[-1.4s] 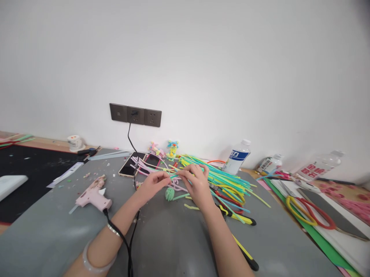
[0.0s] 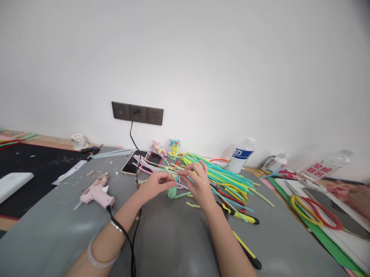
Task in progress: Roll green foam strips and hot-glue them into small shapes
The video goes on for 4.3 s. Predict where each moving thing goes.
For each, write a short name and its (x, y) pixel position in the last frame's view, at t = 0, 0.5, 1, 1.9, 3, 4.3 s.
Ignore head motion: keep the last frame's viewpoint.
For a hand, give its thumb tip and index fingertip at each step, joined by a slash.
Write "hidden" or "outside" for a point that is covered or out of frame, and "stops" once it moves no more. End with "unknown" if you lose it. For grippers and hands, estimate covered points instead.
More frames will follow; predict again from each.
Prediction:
mint green fuzzy strip: (176, 178) (176, 176) (166, 174) (174, 177) (170, 175) (172, 174)
left hand: (177, 183)/(173, 187) (176, 179)/(171, 183) (167, 167)/(164, 170) (177, 185)/(171, 188) (169, 168)/(169, 173) (171, 169)/(170, 174)
right hand: (182, 174)/(178, 174) (181, 173)/(179, 174) (171, 179)/(169, 181) (179, 174)/(176, 175) (178, 176)/(174, 176) (177, 176)/(175, 180)

